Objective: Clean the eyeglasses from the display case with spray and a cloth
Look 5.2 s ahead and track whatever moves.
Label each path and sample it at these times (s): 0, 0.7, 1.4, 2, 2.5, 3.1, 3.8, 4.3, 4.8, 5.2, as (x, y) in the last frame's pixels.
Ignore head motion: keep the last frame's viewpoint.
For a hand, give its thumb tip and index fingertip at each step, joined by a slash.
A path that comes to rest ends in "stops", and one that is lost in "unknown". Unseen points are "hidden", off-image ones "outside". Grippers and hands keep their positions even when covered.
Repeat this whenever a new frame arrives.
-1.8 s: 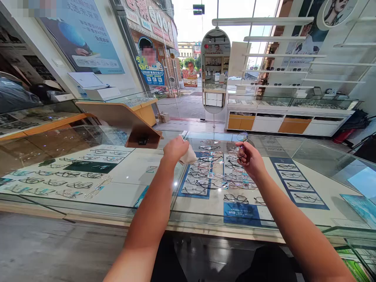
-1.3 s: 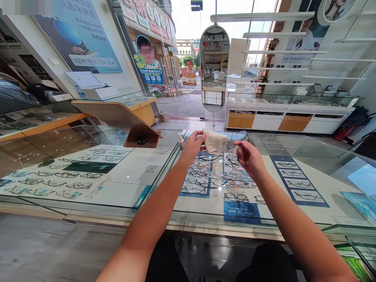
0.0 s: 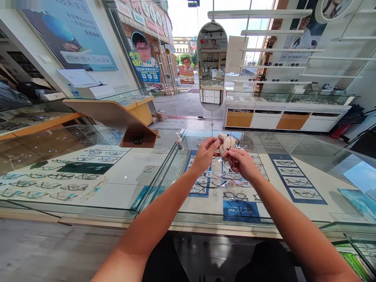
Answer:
round black-framed eyeglasses: (230, 146) (228, 150) (227, 152) stops
left hand: (223, 141)/(221, 145) (223, 142)/(224, 154) (228, 149)/(225, 148) (227, 149)/(225, 147) (228, 149)/(226, 148) (227, 147)/(225, 147) (227, 154)/(227, 146) (229, 149)/(226, 150) (223, 153)/(226, 149) (229, 155)/(227, 151)
right hand: (227, 152)/(223, 158) (227, 154)/(224, 162) (227, 155)/(223, 163) (227, 155)/(223, 162) (226, 156)/(223, 163) (225, 158)/(222, 165) (227, 157)/(224, 165) stops

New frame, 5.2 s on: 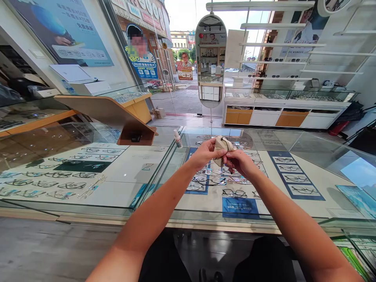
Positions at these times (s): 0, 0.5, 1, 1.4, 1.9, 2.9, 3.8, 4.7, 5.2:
beige cleaning cloth: (222, 146) (221, 148) (221, 147) (220, 147) (222, 145) (225, 148) (228, 154) stops
round black-framed eyeglasses: (226, 150) (224, 151) (225, 151) (224, 151) (226, 147) (236, 139) (234, 143) stops
left hand: (228, 152)/(226, 148) (223, 145)/(225, 148) (226, 154)/(225, 148) (226, 145)/(226, 149) (227, 150)/(227, 146) (222, 138)/(226, 142) (226, 144)/(232, 150) (231, 152)/(234, 154) (229, 145)/(232, 152)
right hand: (226, 155)/(225, 163) (225, 156)/(223, 164) (225, 156)/(222, 165) (224, 156)/(223, 165) (228, 152)/(227, 160) (240, 140)/(238, 147) (235, 142)/(231, 149) (236, 140)/(232, 146) (234, 142)/(227, 145)

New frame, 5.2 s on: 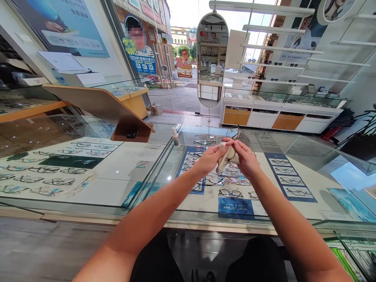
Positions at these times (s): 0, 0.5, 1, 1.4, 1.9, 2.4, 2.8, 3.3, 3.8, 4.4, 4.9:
left hand: (230, 146)/(231, 153) (230, 148)/(232, 153) (234, 157)/(234, 151) (234, 152)/(234, 148) (229, 144)/(230, 149) (230, 145)/(233, 149) (229, 145)/(232, 145) (233, 152)/(232, 147) (234, 157)/(233, 150) (229, 145)/(231, 146) (232, 152)/(233, 155)
right hand: (234, 142)/(227, 145) (232, 143)/(224, 144) (234, 142)/(226, 145) (231, 143)/(223, 145) (230, 146)/(219, 144) (232, 144)/(225, 144) (231, 145)/(231, 149) (231, 146)/(231, 148) (233, 143)/(234, 148) (231, 146)/(231, 150) (234, 144)/(236, 148)

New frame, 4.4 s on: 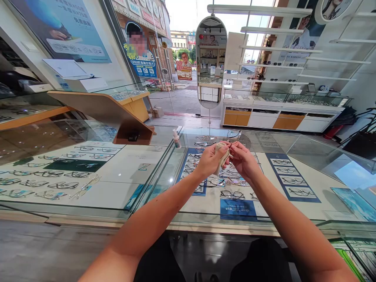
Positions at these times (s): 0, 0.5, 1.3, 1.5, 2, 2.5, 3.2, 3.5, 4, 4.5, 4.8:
beige cleaning cloth: (223, 155) (228, 157) (224, 157) (225, 158) (225, 156) (225, 158) (218, 150) (197, 146) (191, 152) (181, 162) (181, 162)
round black-framed eyeglasses: (230, 144) (232, 146) (231, 145) (230, 145) (230, 146) (230, 147) (240, 144) (236, 143) (227, 143) (226, 145) (226, 136)
left hand: (230, 146)/(232, 147) (232, 153)/(234, 156) (231, 146)/(232, 148) (231, 147)/(234, 152) (235, 155)/(234, 150) (230, 147)/(233, 153) (219, 137)/(221, 143) (199, 141)/(197, 146) (210, 142)/(206, 129) (229, 154)/(224, 137) (230, 144)/(223, 124)
right hand: (231, 147)/(232, 151) (235, 145)/(236, 149) (231, 147)/(232, 151) (232, 145)/(233, 149) (232, 146)/(229, 149) (231, 146)/(231, 150) (242, 140)/(241, 142) (239, 142)/(239, 146) (235, 145)/(234, 148) (234, 149)/(233, 155) (237, 137)/(234, 140)

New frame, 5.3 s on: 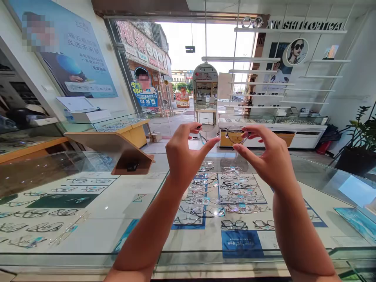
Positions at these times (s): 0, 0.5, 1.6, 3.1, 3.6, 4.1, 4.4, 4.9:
round black-framed eyeglasses: (220, 136) (226, 135) (230, 132) (228, 133) (229, 134) (228, 134) (226, 131) (225, 132)
left hand: (220, 139)/(202, 126) (218, 143)/(208, 130) (220, 140)/(211, 129) (221, 141)/(208, 131) (224, 144)/(211, 133) (222, 142)/(210, 132) (216, 140)/(206, 129) (216, 140)/(206, 130)
right hand: (234, 145)/(240, 131) (236, 143)/(243, 132) (243, 140)/(246, 126) (241, 141)/(246, 129) stops

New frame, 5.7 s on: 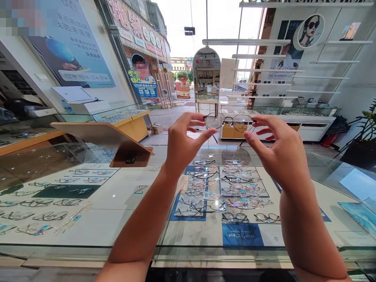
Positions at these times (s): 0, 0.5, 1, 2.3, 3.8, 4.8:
left hand: (218, 131)/(206, 120) (224, 135)/(210, 123) (222, 134)/(209, 121) (221, 134)/(207, 121) (217, 130)/(202, 114) (214, 129)/(200, 113)
right hand: (247, 134)/(249, 119) (244, 136)/(250, 121) (244, 136)/(251, 121) (248, 130)/(249, 116) (253, 121)/(249, 118) (250, 122)/(245, 117)

